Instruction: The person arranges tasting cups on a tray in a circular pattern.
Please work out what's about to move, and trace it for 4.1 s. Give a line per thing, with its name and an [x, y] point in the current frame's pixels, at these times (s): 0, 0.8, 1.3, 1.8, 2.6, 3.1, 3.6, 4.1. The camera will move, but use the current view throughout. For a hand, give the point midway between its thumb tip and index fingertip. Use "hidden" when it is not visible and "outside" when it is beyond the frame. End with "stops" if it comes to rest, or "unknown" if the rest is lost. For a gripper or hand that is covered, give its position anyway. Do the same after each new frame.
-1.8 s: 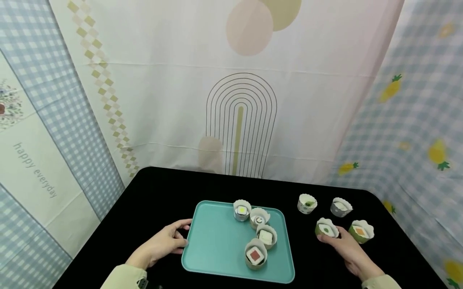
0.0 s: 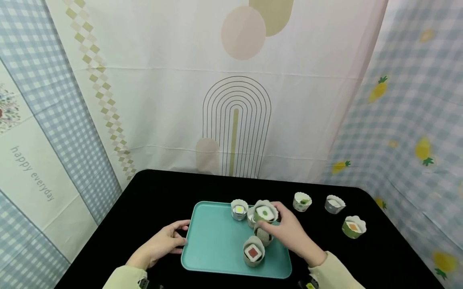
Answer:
green paper cup with green-dot sweet: [265, 214] [231, 230] [228, 234] [224, 240] [228, 246] [231, 248] stops
right hand: [262, 214] [230, 230] [227, 235] [223, 237] [228, 243] [231, 245] [242, 233] [315, 211]

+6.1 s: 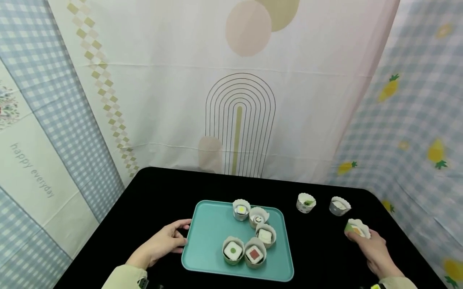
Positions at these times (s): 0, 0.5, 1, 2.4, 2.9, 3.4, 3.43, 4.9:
green paper cup with orange-square sweet: hidden [354, 230] hidden [283, 213] [251, 215] [231, 221] [230, 220] [223, 229]

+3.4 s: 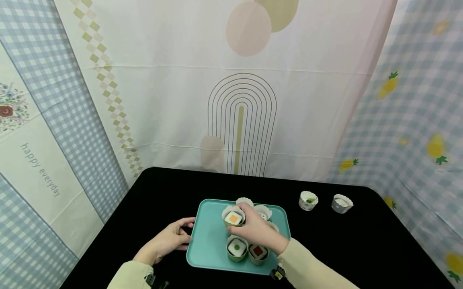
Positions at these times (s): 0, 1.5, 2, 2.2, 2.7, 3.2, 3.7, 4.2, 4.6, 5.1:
green paper cup with orange-square sweet: [234, 218] [226, 227] [225, 231] stops
right hand: [231, 217] [225, 220] [224, 224] [224, 225] [235, 210] [266, 200] [289, 199] [311, 197] [316, 197] [306, 202]

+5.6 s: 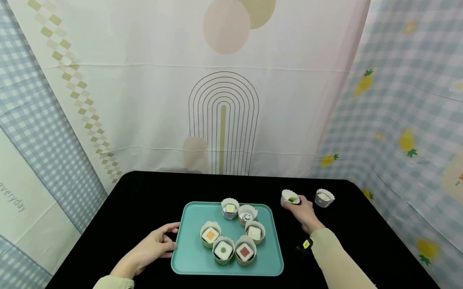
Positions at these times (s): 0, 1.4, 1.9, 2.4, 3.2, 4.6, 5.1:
white paper cup with green-and-white sweet: [290, 199] [278, 185] [231, 193] [209, 207] [205, 211] [203, 216] [201, 217]
right hand: [289, 199] [279, 184] [230, 194] [209, 207] [205, 211] [207, 213] [204, 217]

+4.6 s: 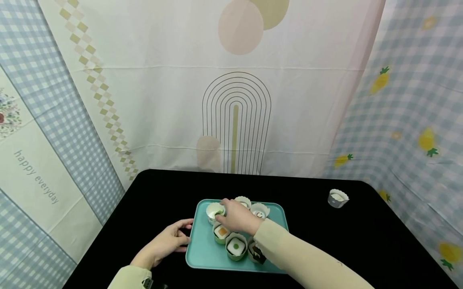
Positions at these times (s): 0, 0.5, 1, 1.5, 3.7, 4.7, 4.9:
gray paper cup with white sweet: [338, 198] [338, 198] [338, 198] [338, 198] hidden hidden [329, 181]
right hand: [220, 210] [217, 213] [221, 215] [264, 191] unknown

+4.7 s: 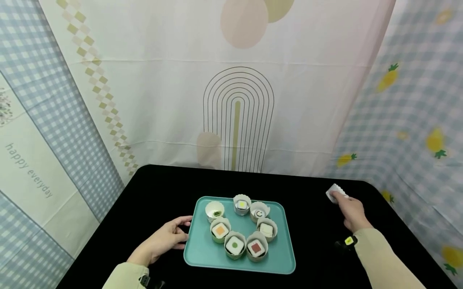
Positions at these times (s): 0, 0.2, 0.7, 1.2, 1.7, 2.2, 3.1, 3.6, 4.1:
gray paper cup with white sweet: hidden [332, 181] [265, 175] [233, 184] [225, 189] [225, 194] [228, 203] stops

